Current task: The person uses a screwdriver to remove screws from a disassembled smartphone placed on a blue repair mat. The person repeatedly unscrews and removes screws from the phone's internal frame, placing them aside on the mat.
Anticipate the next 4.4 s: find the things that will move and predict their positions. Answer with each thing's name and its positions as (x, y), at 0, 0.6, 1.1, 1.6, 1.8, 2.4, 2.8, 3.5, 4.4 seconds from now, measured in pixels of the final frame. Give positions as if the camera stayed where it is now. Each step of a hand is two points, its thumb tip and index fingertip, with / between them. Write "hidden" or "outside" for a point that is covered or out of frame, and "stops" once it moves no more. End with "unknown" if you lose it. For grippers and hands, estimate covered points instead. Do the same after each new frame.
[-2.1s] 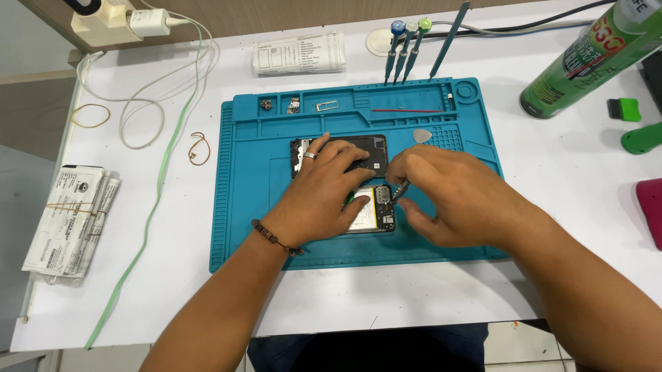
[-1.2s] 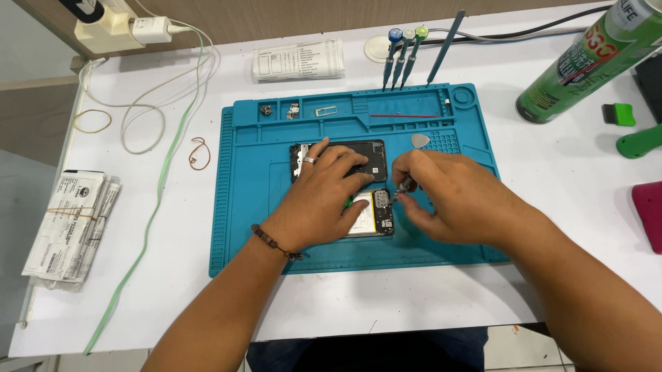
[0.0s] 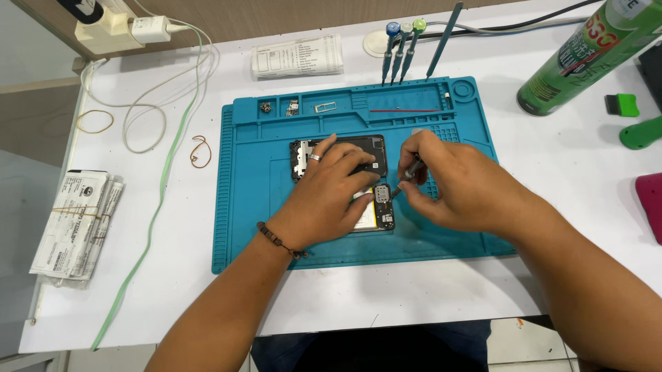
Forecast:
grey metal precision screwdriver: (411, 174) (422, 161) (407, 177) (407, 185) (405, 193) (405, 196) (400, 198) (403, 191) (399, 196)
left hand: (371, 196)/(374, 184) (368, 170)/(365, 169) (358, 169)/(357, 168) (367, 198)/(367, 175) stops
right hand: (408, 185)/(405, 160) (413, 168)/(421, 150) (401, 188)/(399, 165) (400, 192)/(403, 176) (396, 196)/(399, 187) (395, 198)/(401, 191) (404, 210)/(397, 194) (395, 197)/(402, 180) (409, 199)/(401, 188)

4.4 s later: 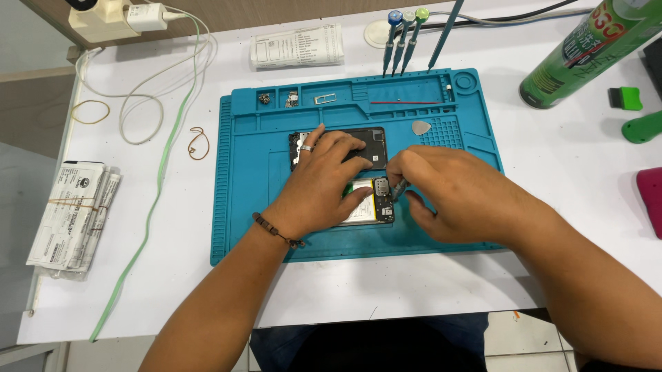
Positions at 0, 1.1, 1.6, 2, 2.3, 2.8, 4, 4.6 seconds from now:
grey metal precision screwdriver: (399, 188) (400, 188) (402, 184) (405, 179) (400, 183) (401, 182) (406, 178) (420, 159)
left hand: (367, 191)/(369, 169) (367, 191)/(368, 170) (368, 190)/(369, 169) (367, 191)/(369, 170) (367, 190)/(368, 170) (367, 190)/(368, 169) (368, 190)/(367, 170) (385, 201)/(386, 188)
right hand: (410, 191)/(401, 180) (405, 192)/(400, 179) (404, 191)/(402, 176) (400, 186)/(400, 171) (395, 195)/(395, 169) (393, 194)/(394, 168) (397, 183)/(398, 165) (412, 163)/(414, 144)

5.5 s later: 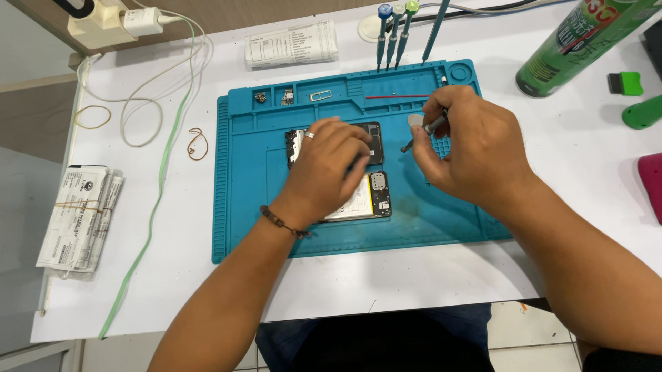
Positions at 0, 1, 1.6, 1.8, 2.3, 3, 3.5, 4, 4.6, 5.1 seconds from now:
grey metal precision screwdriver: (431, 126) (397, 161) (384, 178) (380, 186) (387, 179) (388, 176) (384, 180) stops
left hand: (369, 159)/(366, 159) (358, 180)/(356, 167) (358, 181)/(358, 167) (358, 181)/(359, 166) (360, 180)/(362, 165) (357, 174)/(356, 133) (354, 174)/(355, 137) (353, 174)/(356, 138) (354, 175)/(355, 140) (352, 168)/(352, 135)
right hand: (422, 124)/(429, 111) (388, 170)/(389, 154) (375, 178)/(380, 170) (373, 186)/(372, 180) (377, 187)/(383, 167) (380, 183)/(384, 165) (380, 189)/(382, 167) (379, 193)/(381, 166) (377, 183)/(385, 163) (379, 189)/(383, 165)

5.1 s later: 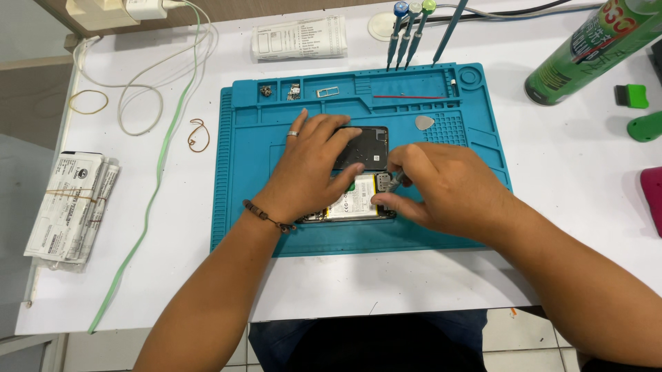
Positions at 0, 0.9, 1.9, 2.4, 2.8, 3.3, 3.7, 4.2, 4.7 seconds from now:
grey metal precision screwdriver: (395, 183) (394, 187) (394, 187) (393, 187) (398, 181) (399, 181) (402, 178) (401, 178) (406, 173)
left hand: (359, 167)/(360, 134) (353, 167)/(354, 136) (365, 183)/(371, 158) (368, 187)/(374, 164) (373, 193)/(379, 172) (373, 194)/(378, 175) (373, 193)/(378, 174) (377, 200)/(382, 179) (381, 205)/(385, 193)
right hand: (387, 190)/(394, 166) (397, 191)/(391, 174) (399, 189)/(389, 174) (395, 191)/(389, 171) (395, 189)/(392, 172) (396, 188)/(392, 172) (395, 180)/(395, 166) (392, 185)/(395, 166) (403, 186)/(400, 166)

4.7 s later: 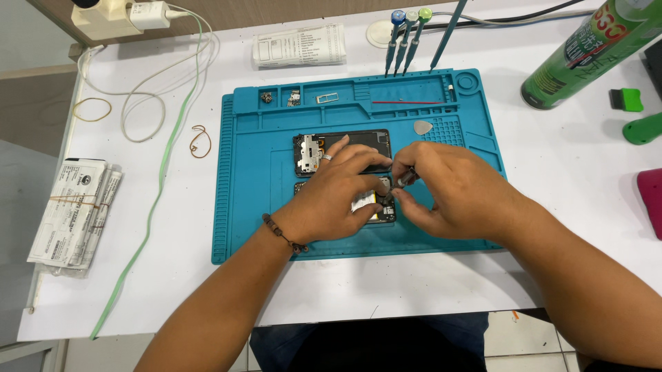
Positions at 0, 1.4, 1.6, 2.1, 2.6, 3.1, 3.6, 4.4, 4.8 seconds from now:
grey metal precision screwdriver: (404, 178) (399, 180) (396, 193) (386, 200) (390, 197) (397, 194) (397, 188) (392, 196) (397, 191)
left hand: (380, 209)/(384, 197) (367, 190)/(368, 159) stops
right hand: (402, 190)/(398, 171) (391, 187)/(393, 173) (386, 193)/(393, 187) (383, 207)/(387, 203) (386, 204)/(389, 197) (383, 197)/(389, 187) (385, 195)/(394, 178) (390, 200)/(391, 191) (386, 194)/(393, 181)

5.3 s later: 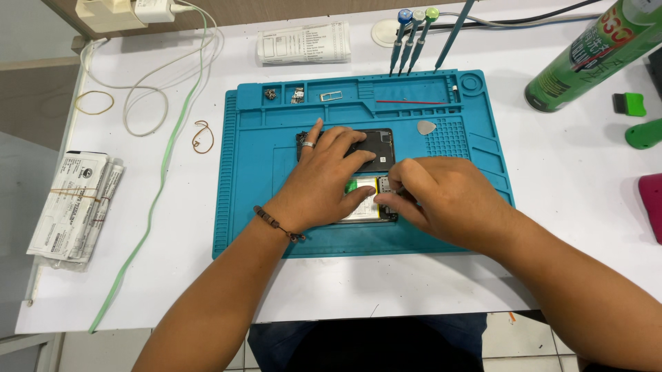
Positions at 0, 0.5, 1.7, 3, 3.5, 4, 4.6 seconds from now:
grey metal precision screwdriver: (399, 190) (399, 191) (396, 194) (390, 201) stops

